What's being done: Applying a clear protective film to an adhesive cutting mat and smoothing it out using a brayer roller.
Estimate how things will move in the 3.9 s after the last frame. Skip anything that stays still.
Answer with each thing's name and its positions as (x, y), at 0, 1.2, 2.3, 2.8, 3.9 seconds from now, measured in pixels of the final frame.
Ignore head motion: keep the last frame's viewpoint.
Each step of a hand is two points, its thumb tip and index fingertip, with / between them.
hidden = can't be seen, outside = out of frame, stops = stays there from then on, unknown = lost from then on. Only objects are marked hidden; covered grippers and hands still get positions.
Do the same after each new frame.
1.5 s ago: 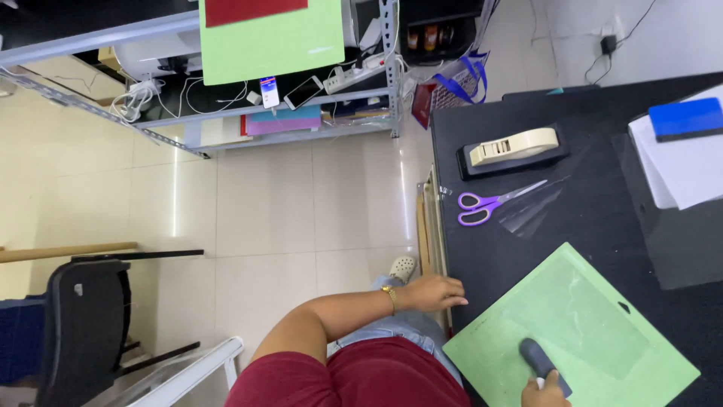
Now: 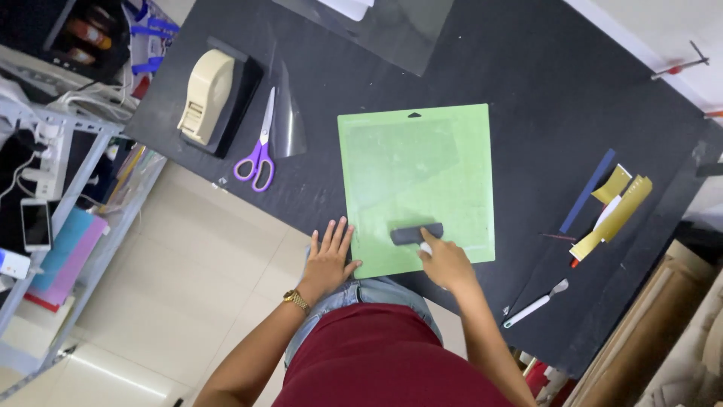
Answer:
gray brayer roller with white handle: (418, 235) (450, 222) (410, 199) (367, 153) (370, 170)
left hand: (361, 263)/(352, 227) (374, 211)/(370, 173) (353, 214)/(342, 180) (356, 255)/(335, 201) (357, 254)/(335, 201)
right hand: (421, 252)/(424, 231) (449, 239)/(452, 221) (415, 226)/(414, 198) (369, 174)/(369, 150) (370, 197)/(375, 169)

